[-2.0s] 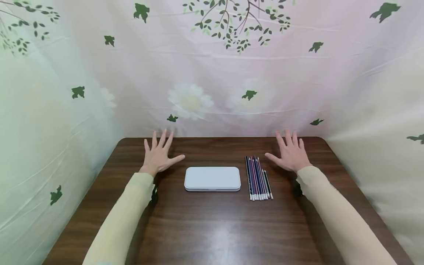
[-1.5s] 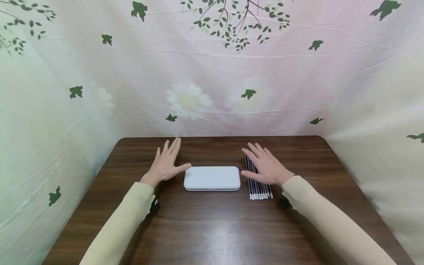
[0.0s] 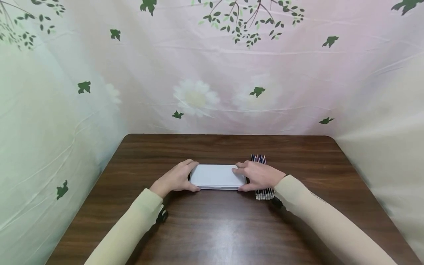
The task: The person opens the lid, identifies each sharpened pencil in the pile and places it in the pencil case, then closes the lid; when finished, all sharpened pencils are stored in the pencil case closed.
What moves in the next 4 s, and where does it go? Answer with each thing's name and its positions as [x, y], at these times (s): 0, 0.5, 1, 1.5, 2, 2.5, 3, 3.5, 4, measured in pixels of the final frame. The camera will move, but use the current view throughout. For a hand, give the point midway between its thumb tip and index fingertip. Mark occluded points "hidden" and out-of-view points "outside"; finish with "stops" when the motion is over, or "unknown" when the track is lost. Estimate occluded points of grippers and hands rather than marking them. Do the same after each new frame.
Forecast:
white pencil case: [218, 177] [218, 177] [217, 176] [217, 171] [219, 168] stops
right hand: [239, 182] [239, 180] [241, 170] [245, 151] [245, 152] [245, 162] [245, 159] [267, 165] [280, 182]

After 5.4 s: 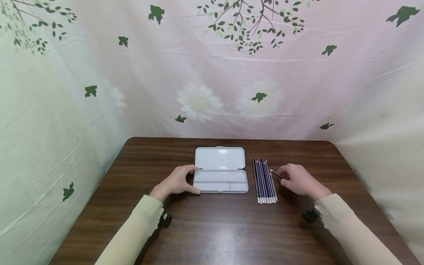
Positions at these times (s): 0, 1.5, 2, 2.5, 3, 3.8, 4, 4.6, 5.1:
short black and white pencil: [278, 175] [212, 189] hidden hidden hidden hidden hidden hidden hidden
short green pencil: [274, 187] [274, 187] [274, 187] [274, 187] [274, 187] [279, 186] [279, 181] [282, 180] [270, 178]
right hand: [284, 179] [216, 188] [231, 184] [258, 180] [276, 181] [282, 184] [284, 185] [289, 185] [277, 181]

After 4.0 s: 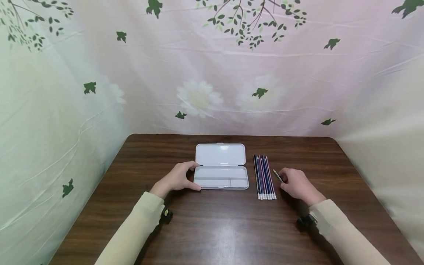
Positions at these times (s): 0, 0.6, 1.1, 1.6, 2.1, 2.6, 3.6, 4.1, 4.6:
short green pencil: [280, 178] [283, 176] [271, 175] [254, 178] [232, 177] [214, 182] stops
right hand: [285, 182] [290, 182] [278, 178] [260, 180] [239, 180] [224, 183] [237, 180] [264, 176] [276, 181]

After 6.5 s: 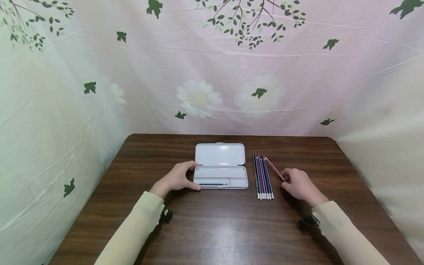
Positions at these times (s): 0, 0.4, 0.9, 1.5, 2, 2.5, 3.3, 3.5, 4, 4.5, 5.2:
pink and white pencil: [276, 171] [271, 170] [261, 171] [240, 172] [222, 175] stops
right hand: [286, 182] [282, 179] [269, 176] [251, 175] [234, 176] [228, 176] [249, 174] [258, 175] [273, 179] [273, 179] [278, 179]

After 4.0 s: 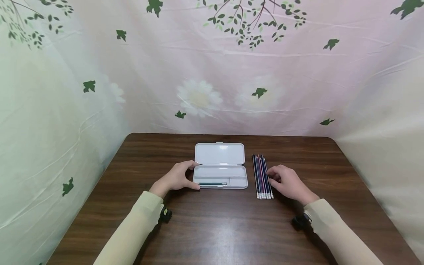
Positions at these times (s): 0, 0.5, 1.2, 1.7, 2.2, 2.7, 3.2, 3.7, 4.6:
dark blue sharpened pencil: [268, 177] [268, 177] [275, 176] [276, 173] [277, 171] [264, 172] [248, 171] [230, 172] [216, 174]
right hand: [273, 178] [273, 178] [278, 179] [282, 177] [286, 179] [274, 177] [257, 174] [238, 174] [226, 174]

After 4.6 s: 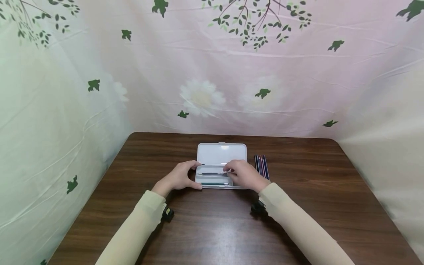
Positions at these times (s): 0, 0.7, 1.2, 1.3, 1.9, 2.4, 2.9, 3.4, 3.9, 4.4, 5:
dark purple striped pencil: hidden hidden [267, 178] [267, 178] [267, 178] [267, 178] [269, 178] [270, 177] [272, 177] [267, 172] [252, 170]
right hand: [229, 174] [258, 175] [270, 180] [271, 181] [270, 180] [271, 178] [273, 179] [275, 181] [276, 181] [273, 178] [261, 174]

